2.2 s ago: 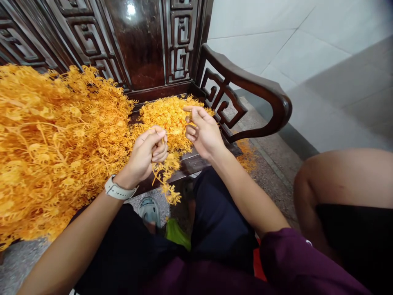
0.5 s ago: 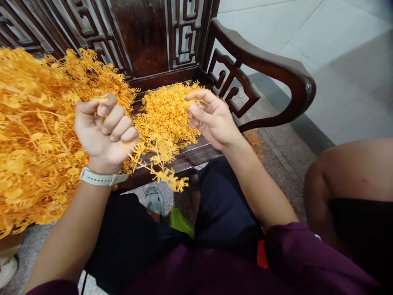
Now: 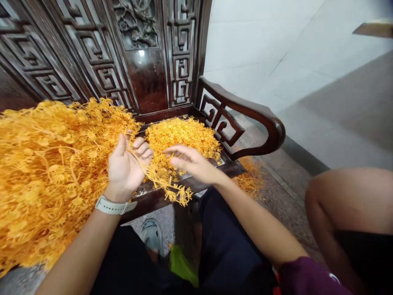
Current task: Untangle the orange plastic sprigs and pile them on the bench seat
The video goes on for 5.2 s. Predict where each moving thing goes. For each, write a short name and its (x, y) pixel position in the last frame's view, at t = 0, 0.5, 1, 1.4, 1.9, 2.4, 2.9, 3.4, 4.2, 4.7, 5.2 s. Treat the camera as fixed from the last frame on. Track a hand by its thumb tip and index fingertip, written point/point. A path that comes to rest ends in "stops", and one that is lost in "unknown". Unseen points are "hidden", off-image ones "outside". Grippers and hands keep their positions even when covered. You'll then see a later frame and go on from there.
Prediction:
orange plastic branching sprig: (157, 176) (167, 162) (160, 174) (158, 172) (170, 163) (168, 186) (167, 170) (162, 151) (158, 151) (143, 152) (135, 156)
left hand: (126, 128)/(131, 136) (171, 147)/(165, 135) (170, 142)/(163, 140) (170, 144)/(167, 151) (168, 141)/(165, 154) (179, 154)/(168, 162) (149, 134)/(154, 140) (149, 135)/(151, 137) (156, 136)/(157, 139) (123, 130)/(149, 136) (148, 131)/(165, 150)
right hand: (168, 164)/(163, 156) (171, 149)/(170, 153) (174, 154)/(169, 142) (182, 144)/(180, 141) (181, 146)/(184, 147) (182, 161)/(179, 165) (187, 141)/(189, 139) (188, 139)/(185, 143) (188, 156)/(180, 140) (193, 139)/(195, 132) (198, 134)/(197, 134)

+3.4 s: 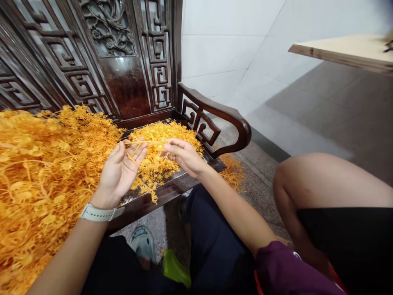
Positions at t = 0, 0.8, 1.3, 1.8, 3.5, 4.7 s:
orange plastic branching sprig: (142, 156) (138, 156) (123, 159) (114, 163) (135, 169) (135, 176)
left hand: (128, 141)/(129, 143) (134, 142)/(136, 145) (99, 137)/(128, 142) (126, 137)/(146, 155) (144, 161)/(145, 158) (154, 165)/(151, 167)
right hand: (165, 143)/(165, 147) (169, 158)/(159, 144) (172, 142)/(173, 136) (174, 137)/(175, 137) (154, 133)/(157, 141) (162, 122)/(164, 134)

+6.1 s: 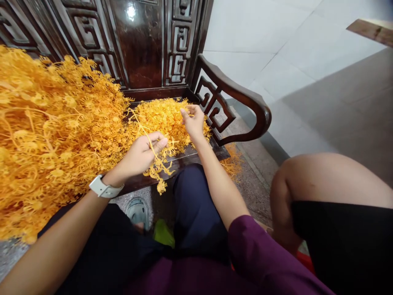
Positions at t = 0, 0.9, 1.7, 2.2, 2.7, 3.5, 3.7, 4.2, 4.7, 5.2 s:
orange plastic branching sprig: (154, 152) (132, 128) (148, 152) (142, 131) (139, 127) (146, 127) (143, 125) (148, 141) (136, 147) (142, 134)
left hand: (170, 141)/(162, 151) (145, 122)/(146, 130) (150, 127)/(147, 125) (149, 118)/(142, 122) (151, 122)/(153, 125) (148, 109)/(148, 108) (141, 105)/(142, 106) (166, 126)/(158, 134) (142, 125)/(137, 131) (144, 114)/(137, 123)
right hand: (182, 102)/(187, 105) (154, 112)/(157, 117) (168, 117)/(168, 108) (146, 121)/(147, 126) (148, 118)/(152, 118) (164, 108)/(159, 114) (152, 126)/(151, 121) (161, 116)/(162, 116) (178, 108)/(183, 112) (167, 109)/(163, 107)

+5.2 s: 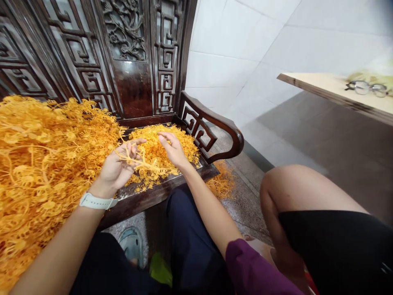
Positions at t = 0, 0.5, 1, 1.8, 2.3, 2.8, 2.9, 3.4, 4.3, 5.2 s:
orange plastic branching sprig: (135, 162) (139, 160) (137, 178) (135, 189) (138, 175) (127, 146) (128, 146) (122, 131) (143, 156) (125, 136)
left hand: (137, 146)/(131, 153) (142, 145)/(139, 151) (138, 148)/(130, 164) (133, 154)/(124, 173) (126, 140)/(130, 151) (120, 141)/(124, 134) (119, 141)/(124, 135) (114, 137)/(133, 132) (155, 151)/(154, 158) (141, 145)/(141, 148)
right hand: (157, 138)/(154, 136) (143, 153)/(147, 152) (151, 149)/(156, 155) (156, 144)/(160, 153) (162, 137)/(162, 132) (149, 155)/(145, 149) (140, 167)/(141, 155) (152, 145)/(160, 144) (151, 147)/(153, 141) (162, 140)/(161, 134)

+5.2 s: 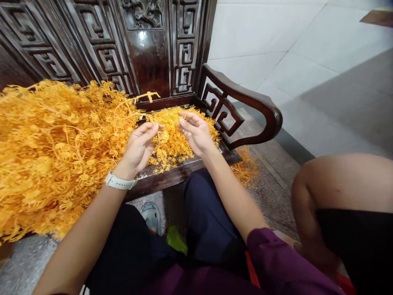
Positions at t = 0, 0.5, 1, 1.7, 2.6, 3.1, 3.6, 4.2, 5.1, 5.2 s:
orange plastic branching sprig: (141, 115) (148, 125) (149, 120) (147, 128) (157, 110) (231, 109) (215, 99) (199, 100) (184, 127) (173, 130)
left hand: (158, 125)/(158, 128) (171, 136)/(170, 134) (168, 137)/(167, 129) (163, 133)/(156, 126) (166, 129)/(161, 124) (135, 110)/(128, 108) (174, 118)/(173, 116) (190, 123)/(186, 130) unknown
right hand: (179, 119)/(178, 114) (161, 135)/(163, 135) (165, 133)/(167, 129) (167, 130)/(171, 134) (176, 121)/(178, 124) (225, 114)/(226, 119) (212, 120)/(212, 121) (201, 123)/(201, 125) (196, 146)/(191, 141) (201, 141)/(195, 138)

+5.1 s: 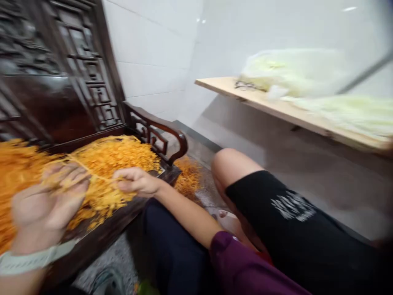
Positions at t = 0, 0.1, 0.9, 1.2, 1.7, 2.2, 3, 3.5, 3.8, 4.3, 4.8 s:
orange plastic branching sprig: (92, 175) (80, 182) (118, 181) (123, 164) (96, 165) (125, 159) (135, 155) (128, 164) (134, 163) (135, 156) (132, 160)
right hand: (109, 190)/(108, 184) (112, 184)/(112, 180) (103, 177)/(112, 177) (99, 180)/(106, 176) (96, 188)/(103, 189) (112, 162)/(119, 167) (120, 163)/(126, 166) (112, 173)/(123, 176) (116, 169)/(127, 172) (113, 171)/(120, 177) (107, 175)/(118, 180)

